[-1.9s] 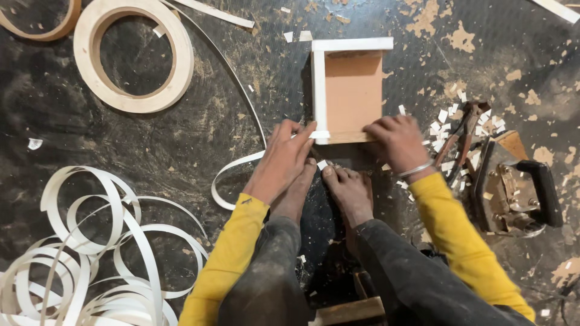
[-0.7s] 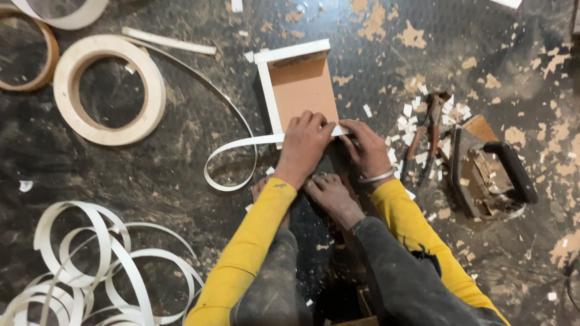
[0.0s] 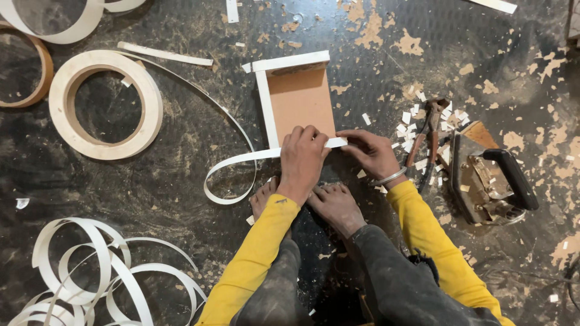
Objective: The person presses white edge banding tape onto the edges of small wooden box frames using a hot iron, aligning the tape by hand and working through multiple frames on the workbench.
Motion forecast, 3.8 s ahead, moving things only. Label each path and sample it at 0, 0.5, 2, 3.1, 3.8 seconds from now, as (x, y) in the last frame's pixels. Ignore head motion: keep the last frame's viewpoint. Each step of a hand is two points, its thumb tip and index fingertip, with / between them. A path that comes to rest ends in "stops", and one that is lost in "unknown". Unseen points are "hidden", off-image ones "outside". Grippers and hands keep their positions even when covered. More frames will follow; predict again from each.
clothes iron with black handle: (491, 181) (491, 181) (377, 165) (324, 163) (299, 152)
white edge banding strip: (263, 154) (246, 155) (259, 161) (225, 168) (257, 161)
left hand: (328, 150)/(325, 141) (303, 153)/(301, 141) (317, 157)/(313, 149) (281, 158)/(277, 155) (259, 164)/(251, 157)
right hand: (345, 148)/(342, 133) (333, 148)/(333, 135) (365, 155)/(388, 147) (308, 155)/(334, 147) (275, 159)/(294, 145)

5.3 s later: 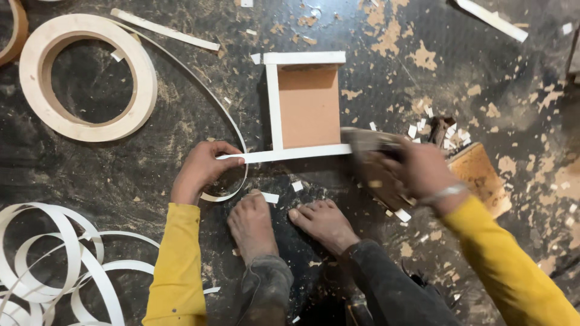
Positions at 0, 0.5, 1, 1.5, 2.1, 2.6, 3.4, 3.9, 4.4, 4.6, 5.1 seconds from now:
clothes iron with black handle: (385, 170) (488, 197) (493, 197) stops
white edge banding strip: (249, 158) (247, 158) (246, 154) (233, 155) (235, 154) (230, 154) (228, 151) (229, 151) (230, 155) (229, 153) (219, 164)
left hand: (241, 162)/(238, 157) (242, 162)/(238, 153) (243, 157)/(243, 146) (301, 159)/(299, 145) (291, 155)/(293, 150) (286, 162)/(287, 151) (297, 158)/(298, 144) (297, 157)/(297, 143) (302, 155)/(302, 141) (302, 156)/(302, 142) (284, 162)/(284, 149)
right hand: (303, 221)/(292, 211) (309, 226)/(295, 213) (325, 155)/(325, 142) (326, 157)/(326, 142) (328, 159)/(326, 139) (289, 131)/(298, 99) (346, 109)/(352, 83) (372, 95)/(373, 83) (342, 101)/(356, 83) (365, 104)/(365, 88) (319, 153)/(310, 138)

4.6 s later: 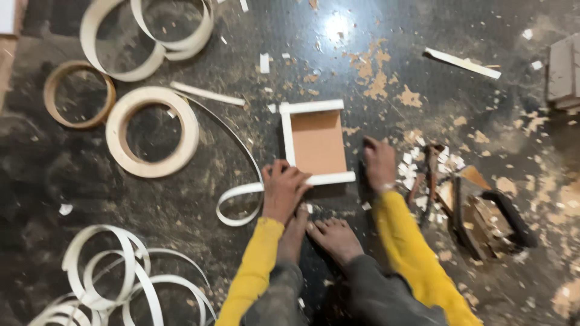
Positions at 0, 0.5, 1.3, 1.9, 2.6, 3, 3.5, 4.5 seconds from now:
wooden box frame with white banded edges: (316, 142) (315, 143) (331, 142) stops
white edge banding strip: (250, 187) (240, 196) (248, 204) (250, 193) (249, 197) (260, 203) (245, 205) (253, 215)
left hand: (311, 188)/(311, 176) (296, 193)/(296, 182) (312, 190)/(310, 188) (313, 187)/(304, 181) (310, 190)/(306, 187) (307, 184)/(307, 182) (309, 184)/(304, 183) (300, 177)/(297, 178)
right hand: (363, 141)/(362, 128) (327, 185)/(318, 173) (323, 189)/(323, 177) (319, 185)/(327, 180) (318, 186)/(325, 178) (316, 184)/(318, 176) (308, 182)/(319, 175) (310, 179)/(318, 169)

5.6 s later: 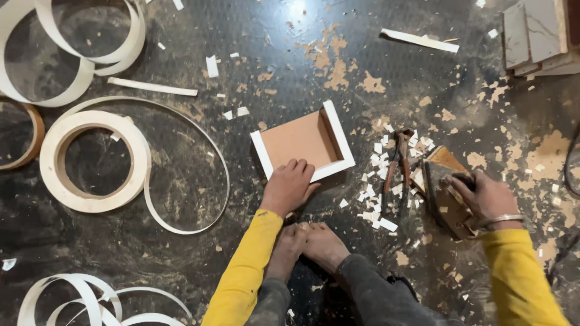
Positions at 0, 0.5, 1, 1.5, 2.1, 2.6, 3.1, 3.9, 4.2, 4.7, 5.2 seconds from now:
wooden box frame with white banded edges: (302, 147) (301, 149) (306, 147) (303, 149) (307, 147) (305, 148) (302, 147) (304, 142) (305, 143) (298, 135) (302, 155)
clothes iron with black handle: (458, 199) (355, 151) (371, 190) (343, 118) (447, 227) (471, 190) stops
left hand: (317, 184)/(307, 170) (310, 185)/(307, 172) (314, 186)/(308, 172) (314, 189)/(307, 172) (314, 186)/(307, 171) (312, 190)/(306, 173) (306, 177)/(305, 168) (314, 179)/(308, 162) (310, 168)/(311, 157) (316, 169)/(307, 151) (254, 195)/(246, 188)
right hand: (449, 182)/(469, 184) (352, 124)/(372, 117) (366, 164)/(387, 155) (333, 89)/(355, 79) (451, 202)/(457, 200) (384, 131)/(421, 93) (317, 134)/(337, 99) (341, 120)/(358, 92) (314, 87)/(342, 62) (330, 185)/(352, 154) (315, 186)/(307, 180)

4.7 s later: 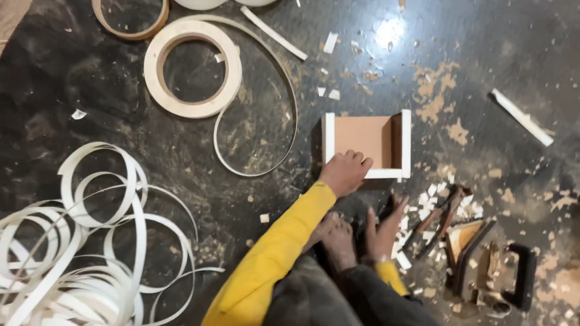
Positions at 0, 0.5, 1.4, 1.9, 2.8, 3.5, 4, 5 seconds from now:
wooden box frame with white banded edges: (365, 145) (355, 164) hidden hidden hidden hidden hidden hidden
white edge banding strip: (258, 174) (258, 174) (268, 160) (268, 156) (266, 159) (260, 172) (262, 173) (229, 179)
wooden box frame with raw chipboard edges: hidden hidden outside outside outside (561, 147) (535, 121) (540, 226)
wooden box frame with grey sides: hidden hidden outside outside outside outside (537, 89) (537, 89)
wooden box frame with black side: hidden hidden outside outside outside (527, 127) (521, 140) (521, 140)
left hand: (364, 183)/(366, 162) (299, 175)/(295, 165) (257, 173)/(254, 158) (254, 168)/(251, 155) (255, 170)/(250, 158) (255, 179)/(250, 164) (258, 180)/(253, 165) (250, 182)/(247, 169)
right hand: (368, 203)/(403, 187) (352, 197)/(347, 187) outside outside outside (555, 169)/(522, 154) (506, 142)/outside (313, 233)/(312, 221)

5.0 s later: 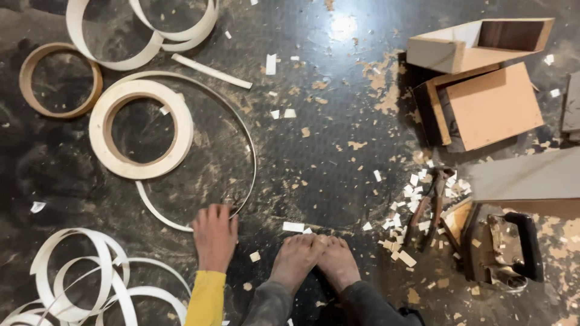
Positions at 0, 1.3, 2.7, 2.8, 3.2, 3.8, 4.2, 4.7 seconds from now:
white edge banding strip: (208, 226) (254, 138) (264, 140) (260, 144) (261, 166) (260, 192) (268, 181) (270, 185)
wooden box frame with raw chipboard edges: (530, 186) (333, 151) (326, 170) (326, 169) (322, 175) (323, 174) stops
left hand: (236, 218)/(229, 207) (253, 143)/(252, 139) (276, 143)/(277, 141) (269, 146)/(273, 143) (268, 174)/(275, 169) (242, 184)/(252, 171) (259, 195)/(259, 198) (325, 212)/(331, 196)
right hand: (312, 253)/(309, 239) (356, 206)/(346, 194) (389, 159)/(391, 133) (395, 160)/(391, 134) (374, 191)/(370, 168) (316, 220)/(318, 197) (329, 211)/(325, 193) (348, 213)/(341, 195)

